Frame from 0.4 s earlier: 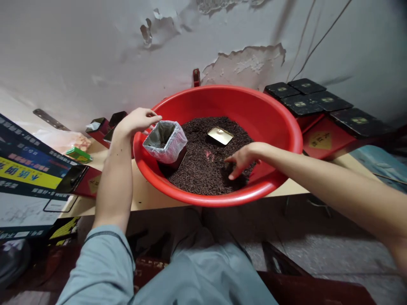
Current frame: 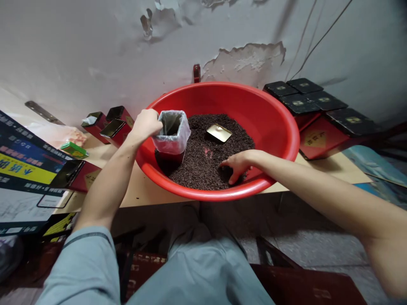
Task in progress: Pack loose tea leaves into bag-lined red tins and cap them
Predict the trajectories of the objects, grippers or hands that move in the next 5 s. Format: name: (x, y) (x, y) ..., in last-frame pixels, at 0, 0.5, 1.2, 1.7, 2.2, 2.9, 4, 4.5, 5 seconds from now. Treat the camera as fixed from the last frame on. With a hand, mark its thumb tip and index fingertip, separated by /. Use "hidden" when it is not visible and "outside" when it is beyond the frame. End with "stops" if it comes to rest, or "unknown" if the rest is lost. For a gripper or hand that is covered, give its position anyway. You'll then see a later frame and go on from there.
red tea tin: (172, 144) (192, 143) (213, 142) stops
clear plastic liner bag: (172, 131) (192, 133) (213, 135) stops
right hand: (232, 184)/(219, 167) (232, 181)/(222, 167) (223, 121)/(226, 127) (221, 123)/(219, 122) (231, 116)/(233, 126) (232, 117)/(232, 124) (233, 121)/(233, 125) (218, 138)/(213, 143) unknown

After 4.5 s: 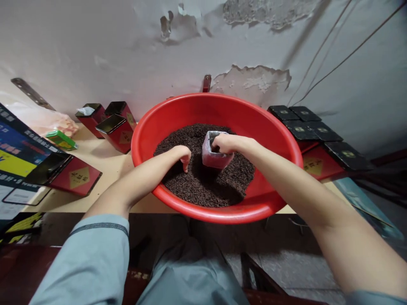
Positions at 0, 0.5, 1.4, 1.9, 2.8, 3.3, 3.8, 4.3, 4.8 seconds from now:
left hand: (189, 176)/(192, 161) (190, 181)/(192, 168) (222, 139)/(223, 132) (194, 178)/(195, 162) (200, 141)/(204, 135) (203, 139)/(201, 123) (196, 179)/(198, 166) (210, 138)/(211, 130) (199, 152)/(194, 143)

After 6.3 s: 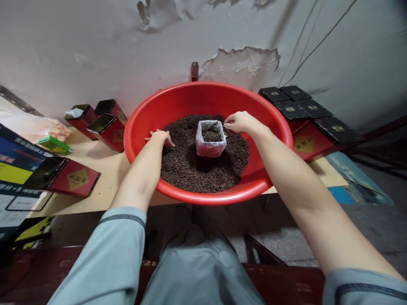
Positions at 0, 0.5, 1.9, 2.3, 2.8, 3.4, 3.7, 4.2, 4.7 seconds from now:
left hand: (180, 147)/(174, 130) (181, 162)/(181, 156) (188, 171)/(190, 164) (199, 126)/(200, 120) (191, 150)/(190, 130) (187, 171)/(192, 163) (203, 129)/(205, 122) (193, 166)/(189, 152) unknown

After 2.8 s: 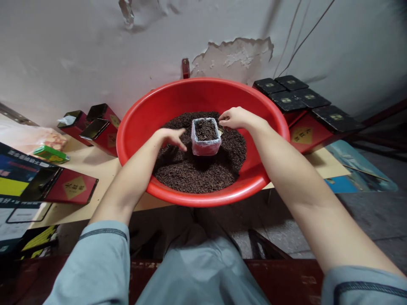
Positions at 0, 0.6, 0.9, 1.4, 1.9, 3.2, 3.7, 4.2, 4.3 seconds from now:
red tea tin: (206, 146) (206, 146) (206, 146) (206, 146) (206, 146) (192, 140) (190, 139) (180, 139) (182, 137)
clear plastic liner bag: (206, 137) (206, 137) (206, 137) (206, 137) (206, 137) (192, 132) (189, 132) (180, 133) (182, 131)
left hand: (187, 149)/(185, 129) (183, 171)/(189, 163) (197, 128)/(198, 120) (190, 166)/(186, 152) unknown
right hand: (222, 124)/(218, 124) (227, 124)/(223, 124) (225, 122)/(221, 122) (226, 124)/(222, 124) (227, 124)/(223, 124) (205, 122)/(201, 125) (200, 133)/(199, 131) (192, 143)/(186, 118) (192, 143)/(186, 116)

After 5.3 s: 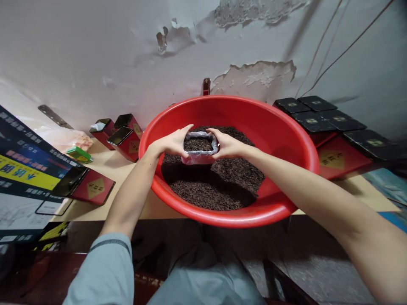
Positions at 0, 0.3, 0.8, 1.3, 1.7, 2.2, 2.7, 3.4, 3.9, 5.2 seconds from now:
clear plastic liner bag: (200, 147) (200, 145) (201, 146) (199, 148) (200, 142) (201, 137) (202, 135) stops
left hand: (186, 158)/(193, 125) (188, 158)/(193, 123) (189, 159)/(194, 124) (189, 138)/(182, 144) (187, 143)/(186, 137) (184, 132)/(182, 125) (180, 124)/(181, 123) (186, 123)/(184, 123) (185, 134)/(184, 129) (182, 130)/(190, 127)
right hand: (211, 157)/(204, 130) (211, 157)/(203, 128) (211, 158)/(204, 129) (213, 133)/(213, 147) (215, 139)/(213, 131) (219, 132)/(221, 121) (219, 191)/(220, 177) unknown

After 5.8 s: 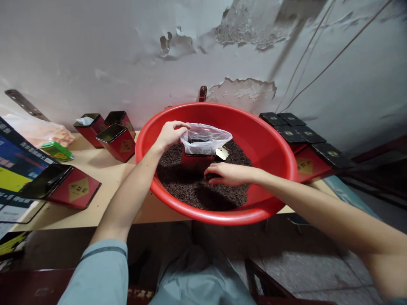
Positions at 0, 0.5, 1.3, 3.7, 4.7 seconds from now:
clear plastic liner bag: (204, 138) (205, 143) (205, 138) (205, 137) (194, 146)
left hand: (185, 132)/(191, 129) (186, 140)/(194, 127) (183, 138)/(193, 127) (190, 140)/(186, 119) (197, 150)/(197, 121)
right hand: (208, 182)/(203, 178) (196, 137)/(192, 132) (208, 209)/(203, 188) (224, 120)/(218, 114) (191, 129)/(189, 135)

